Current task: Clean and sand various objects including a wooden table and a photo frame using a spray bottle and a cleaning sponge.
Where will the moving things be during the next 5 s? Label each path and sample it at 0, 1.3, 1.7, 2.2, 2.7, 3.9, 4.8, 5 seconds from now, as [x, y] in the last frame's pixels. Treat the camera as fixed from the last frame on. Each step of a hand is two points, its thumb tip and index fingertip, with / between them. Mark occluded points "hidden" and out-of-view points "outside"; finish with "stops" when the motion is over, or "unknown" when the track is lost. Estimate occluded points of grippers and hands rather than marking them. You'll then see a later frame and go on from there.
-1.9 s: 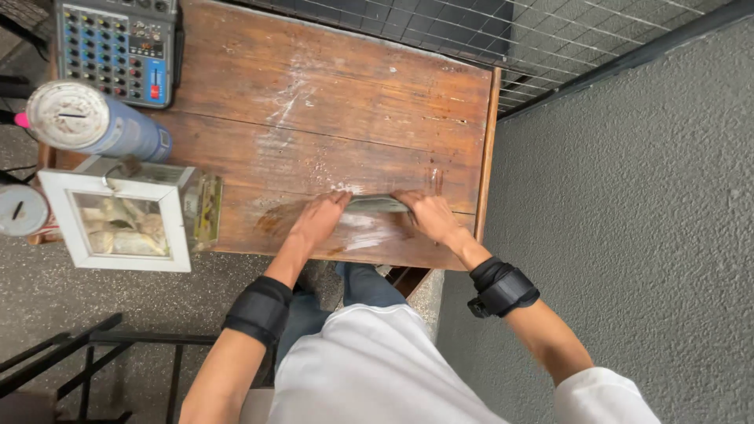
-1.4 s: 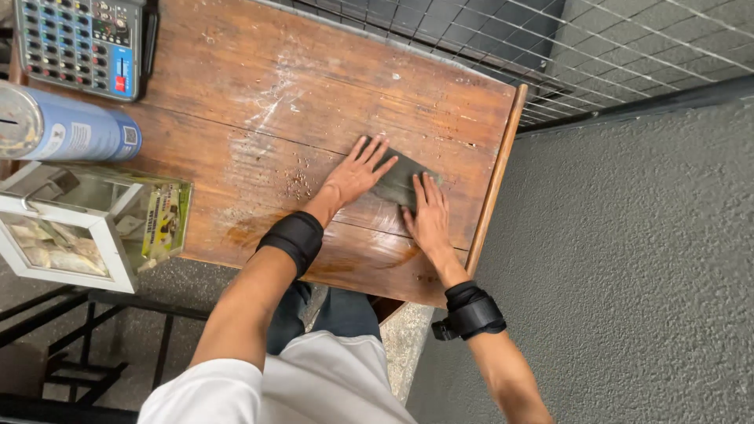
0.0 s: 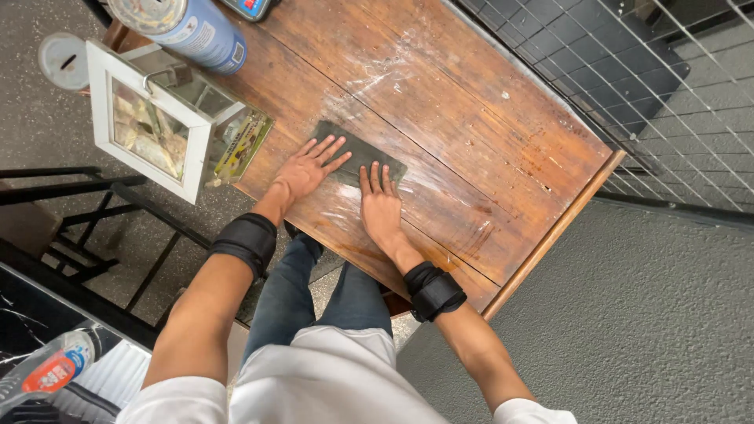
folded gray-green sponge cloth: [358, 157] [424, 211] [458, 184] [459, 196] [452, 161] [422, 133] [387, 75] outside
left hand: [319, 172]/[350, 155] [409, 186]/[424, 181] [454, 157]/[490, 167] [442, 194]/[473, 193] [434, 160]/[463, 157] [368, 182]/[390, 155] [350, 95]/[363, 73] [295, 17]/outside
right hand: [369, 194]/[366, 167] [434, 239]/[442, 224] [435, 204]/[472, 198] [415, 205]/[449, 204] [406, 181]/[441, 171] [418, 167]/[432, 166] [410, 74]/[411, 62] outside

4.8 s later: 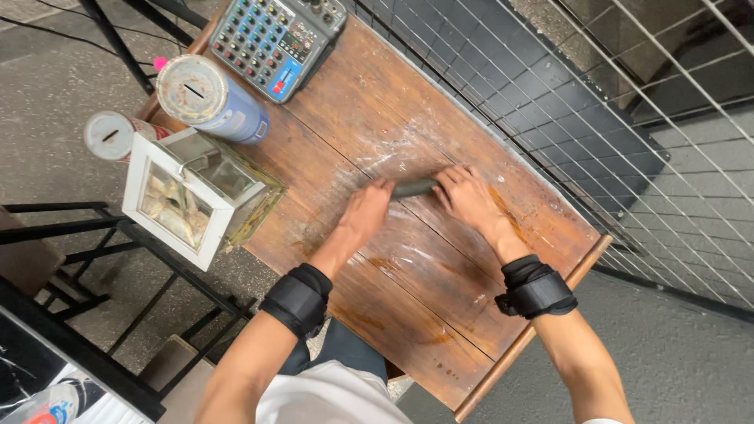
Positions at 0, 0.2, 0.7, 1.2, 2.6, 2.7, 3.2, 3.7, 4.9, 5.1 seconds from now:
folded gray-green sponge cloth: [413, 187] [383, 121] [329, 94] [331, 111] [311, 237] [312, 237] [320, 262] [386, 127] [387, 231] [362, 262]
left hand: [378, 201]/[391, 182] [338, 147]/[355, 116] [319, 154]/[310, 118] [310, 153]/[315, 127] [289, 228]/[298, 210] [286, 232]/[295, 211] [309, 260]/[304, 240] [355, 150]/[367, 117] [364, 246]/[386, 231] [331, 269]/[361, 260]
right hand: [436, 189]/[437, 179] [406, 130]/[406, 118] [366, 133]/[344, 98] [368, 138]/[349, 116] [344, 224]/[349, 216] [345, 221]/[351, 214] [342, 262]/[353, 244] [413, 138]/[410, 117] [415, 250]/[412, 222] [389, 283]/[386, 257]

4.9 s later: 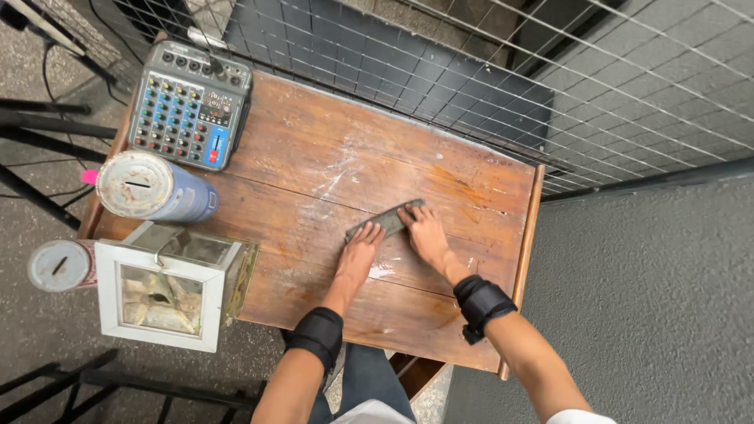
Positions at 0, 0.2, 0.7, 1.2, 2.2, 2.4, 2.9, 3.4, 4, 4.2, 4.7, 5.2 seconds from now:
folded gray-green sponge cloth: [385, 221] [376, 256] [377, 257] [397, 135] [472, 155] [478, 163] [477, 153] [470, 164] [446, 246] [447, 250] [444, 267] [458, 285]
left hand: [368, 250]/[381, 229] [349, 282]/[371, 262] [344, 271]/[356, 250] [369, 186]/[381, 154] [389, 212]/[399, 194] [357, 230]/[363, 215] [314, 259]/[316, 247] [308, 261]/[316, 248] [343, 288]/[355, 272] [383, 292]/[399, 260] [440, 276]/[451, 250] [439, 287]/[470, 288]
right hand: [413, 230]/[400, 208] [404, 269]/[392, 248] [401, 265]/[393, 249] [406, 143]/[393, 127] [476, 184]/[482, 167] [452, 180]/[465, 192] [479, 170]/[461, 149] [473, 185]/[485, 183] [439, 257]/[440, 273] [428, 306]/[430, 309] outside outside

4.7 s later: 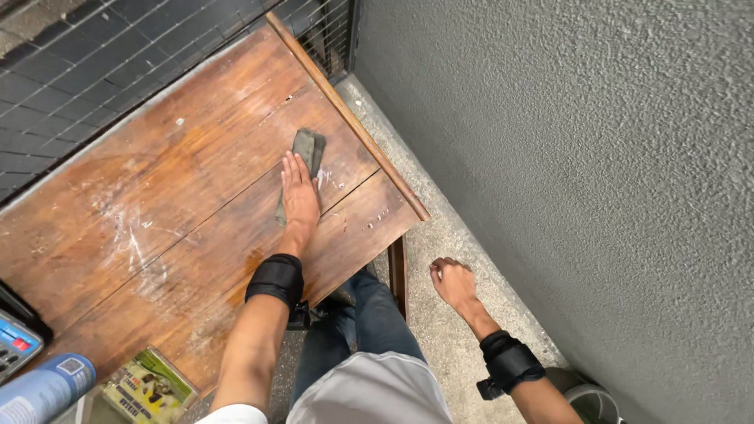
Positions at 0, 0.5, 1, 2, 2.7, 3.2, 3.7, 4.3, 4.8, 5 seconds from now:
folded gray-green sponge cloth: [302, 174] [321, 174] [354, 211] [344, 295] [306, 0] outside [334, 29] [317, 5] [336, 86] [354, 115]
left hand: [316, 178]/[295, 154] [322, 187]/[339, 160] [357, 219]/[374, 198] [337, 302]/[330, 273] [310, 319]/[300, 303] [294, 327]/[284, 319] [306, 329]/[296, 321] [305, 274]/[295, 267] [358, 116]/[343, 90] [385, 120]/[376, 94]
right hand: [434, 267]/[435, 267] [458, 273]/[457, 270] [461, 297]/[461, 294] [360, 285]/[356, 268] [325, 54]/[324, 24] [301, 7]/outside [339, 47]/[322, 12] [315, 19]/outside [352, 118]/[334, 84] [368, 157]/[361, 133]

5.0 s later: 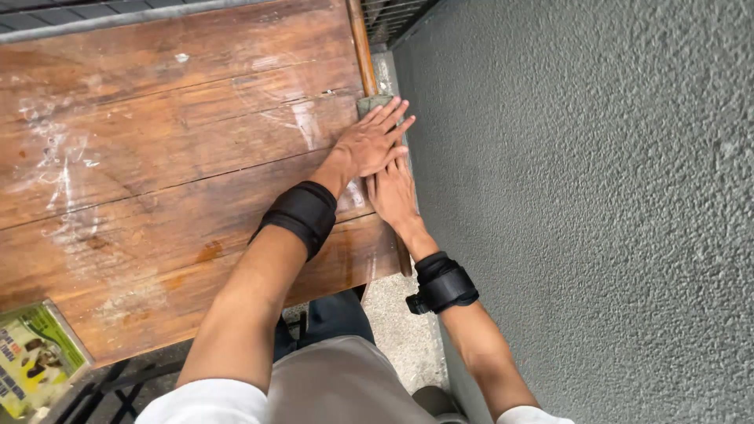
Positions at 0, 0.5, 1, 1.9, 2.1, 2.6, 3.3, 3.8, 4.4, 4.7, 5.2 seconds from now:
folded gray-green sponge cloth: [379, 132] [384, 210] [398, 243] [374, 135] [372, 122] [380, 180] [276, 271] [111, 388] outside outside outside
left hand: [407, 151]/[412, 117] [407, 231]/[409, 197] [420, 259]/[424, 228] [407, 145]/[407, 115] [403, 128]/[404, 95] [404, 190]/[406, 156] [165, 405]/[153, 381] outside outside outside outside
right hand: [369, 174]/[375, 146] [380, 261]/[388, 233] [397, 285]/[404, 260] [373, 182]/[375, 154] [364, 174]/[369, 141] [386, 231]/[382, 202] [291, 302]/[285, 269] [152, 406]/[128, 379] outside outside outside

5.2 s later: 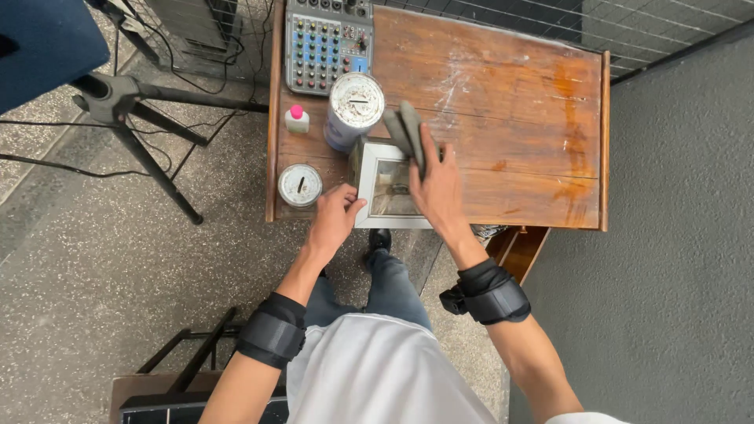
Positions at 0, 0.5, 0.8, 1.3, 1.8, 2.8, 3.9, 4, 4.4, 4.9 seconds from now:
folded gray-green sponge cloth: [408, 135] [368, 163] [362, 162] [368, 164] [382, 157] [418, 155] [436, 194] [438, 192] [430, 199] [388, 220]
right hand: [416, 166]/[429, 126] [365, 193]/[374, 157] [360, 199]/[369, 156] [363, 204]/[373, 160] [371, 203]/[390, 153] [405, 187]/[427, 150] [426, 224]/[448, 189] [427, 219]/[449, 188] [423, 227]/[440, 197] [393, 253]/[394, 217]

